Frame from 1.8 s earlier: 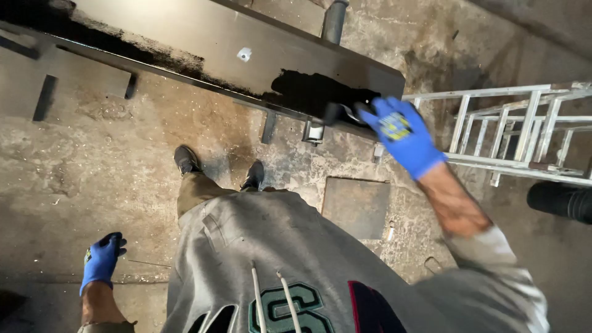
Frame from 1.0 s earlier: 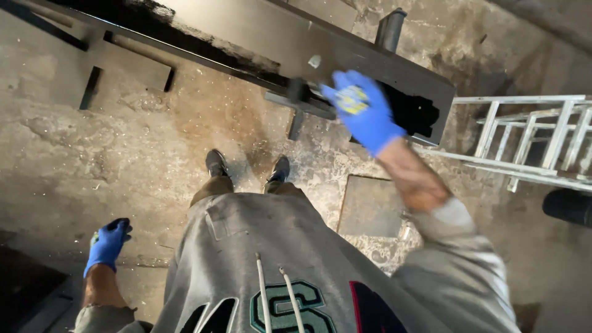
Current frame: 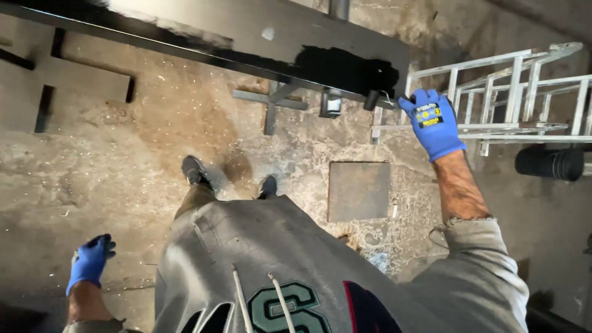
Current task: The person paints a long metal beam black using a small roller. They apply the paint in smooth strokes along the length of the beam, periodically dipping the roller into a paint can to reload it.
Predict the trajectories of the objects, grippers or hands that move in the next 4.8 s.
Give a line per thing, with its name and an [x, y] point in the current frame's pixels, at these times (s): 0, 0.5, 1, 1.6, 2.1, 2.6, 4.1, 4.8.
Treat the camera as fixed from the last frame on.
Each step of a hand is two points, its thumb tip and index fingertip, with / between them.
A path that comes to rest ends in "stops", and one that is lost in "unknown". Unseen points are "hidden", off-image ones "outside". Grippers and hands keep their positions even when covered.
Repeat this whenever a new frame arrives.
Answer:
small black paint roller: [373, 100] [367, 97] [424, 111] [396, 106] [399, 105] [421, 98] [339, 122] [331, 108]
left hand: [107, 233]/[112, 231] [159, 242]/[161, 239] [157, 231]/[159, 228] [163, 242]/[164, 240] [166, 232]/[167, 229] [168, 246]/[169, 243] [204, 150]/[213, 145] [256, 32]/[259, 20]
right hand: [412, 110]/[398, 101] [401, 107]/[407, 100] [459, 127]/[451, 119] [430, 109]/[422, 106] [433, 107]/[425, 105] [456, 110]/[450, 102] [347, 157]/[355, 145] [337, 144]/[345, 130]

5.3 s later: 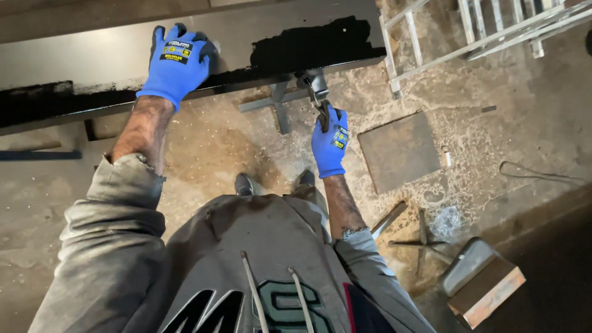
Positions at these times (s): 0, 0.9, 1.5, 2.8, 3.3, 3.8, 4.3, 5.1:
small black paint roller: [306, 82] [304, 85] [305, 84] [360, 80] [349, 79] stops
left hand: [206, 61]/[207, 54] [200, 60]/[198, 51] [200, 60]/[202, 52] [213, 54]/[218, 48] [217, 54]/[223, 46] [225, 56]/[228, 45] [232, 44]/[233, 32] [233, 52]/[236, 39]
right hand: [319, 120]/[326, 104] [315, 120]/[320, 105] [318, 117]/[323, 103] [364, 119]/[375, 104] [354, 118]/[365, 102] [360, 115]/[367, 102] [361, 114]/[364, 104] [359, 114]/[366, 97]

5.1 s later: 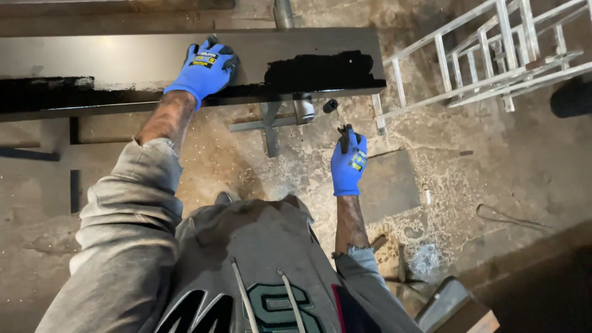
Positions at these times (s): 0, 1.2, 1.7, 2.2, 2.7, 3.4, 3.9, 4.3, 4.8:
small black paint roller: [330, 106] [344, 99] [362, 97] [357, 98] [341, 98] [364, 96] [382, 93] [399, 88] [409, 86]
right hand: [340, 141]/[348, 125] [357, 132]/[360, 122] [370, 129]/[373, 118] [370, 129]/[374, 119] [354, 130]/[357, 120] [367, 127]/[372, 116] [384, 125]/[387, 115] [402, 122]/[407, 111] [421, 119]/[421, 112]

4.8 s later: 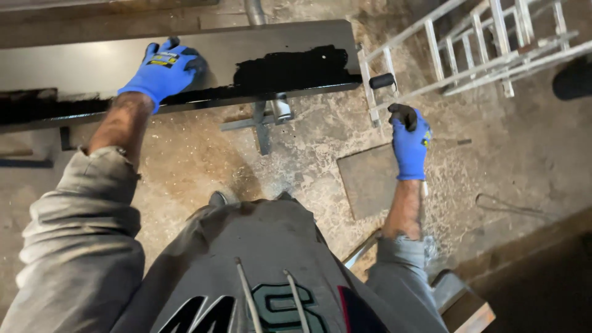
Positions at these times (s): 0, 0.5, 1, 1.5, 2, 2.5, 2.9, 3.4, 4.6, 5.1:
small black paint roller: [382, 81] [268, 85] [218, 94] [102, 103] [163, 100] [122, 100] [234, 81] [61, 93] [82, 95] [252, 67]
left hand: [193, 73]/[199, 64] [115, 175]/[117, 161] [133, 229]/[135, 219] [103, 226]/[105, 220] [145, 266]/[150, 265] [166, 291]/[171, 291] [179, 281]/[184, 281] [165, 296]/[170, 295] [197, 310]/[204, 309] [200, 274]/[206, 274]
right hand: [396, 115]/[396, 108] [306, 87]/[303, 73] [252, 86]/[243, 74] [148, 96]/[137, 88] [205, 90]/[186, 79] [150, 76]/[142, 72] [263, 64]/[252, 56] [76, 63]/[79, 59] [86, 65]/[88, 55] [282, 45]/[271, 41]

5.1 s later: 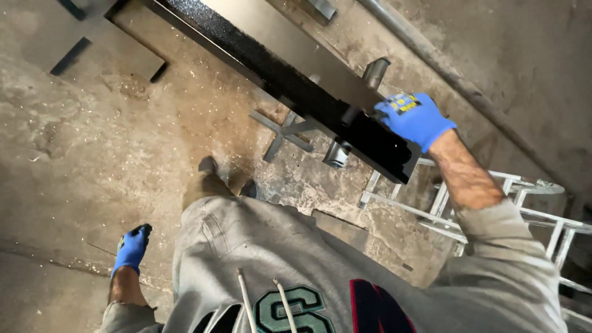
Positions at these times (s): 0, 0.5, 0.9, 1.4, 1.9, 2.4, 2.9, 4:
small black paint roller: [351, 116] [300, 75] [404, 155] [353, 119] [427, 174] [349, 136] [418, 179] [415, 162]
left hand: [147, 225]/[150, 229] [129, 216]/[129, 219] [197, 234]/[196, 235] [207, 267]/[202, 266] [253, 286]/[254, 289] [268, 319]/[267, 320] [278, 298]/[278, 296] [284, 302]/[282, 300]
right hand: [386, 122]/[379, 113] [335, 72]/[333, 68] [436, 161]/[430, 156] [384, 117]/[379, 114] [457, 182]/[450, 170] [367, 128]/[358, 125] [450, 179]/[440, 178] [446, 164]/[437, 159]

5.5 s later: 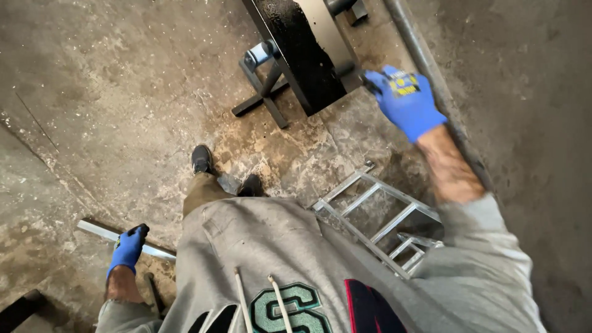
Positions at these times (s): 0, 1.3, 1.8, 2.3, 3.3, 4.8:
small black paint roller: [344, 69] [358, 90] [361, 78] [361, 82] [365, 114] [333, 58]
left hand: [144, 223]/[148, 223] [143, 214]/[147, 214] [143, 211]/[148, 212] [148, 208]/[151, 210] [145, 205]/[149, 205] [142, 204]/[148, 206]
right hand: [377, 97]/[369, 87] [389, 108]/[378, 100] [391, 94]/[382, 84] [392, 101]/[383, 89] [387, 112]/[383, 110] [368, 78]/[354, 63]

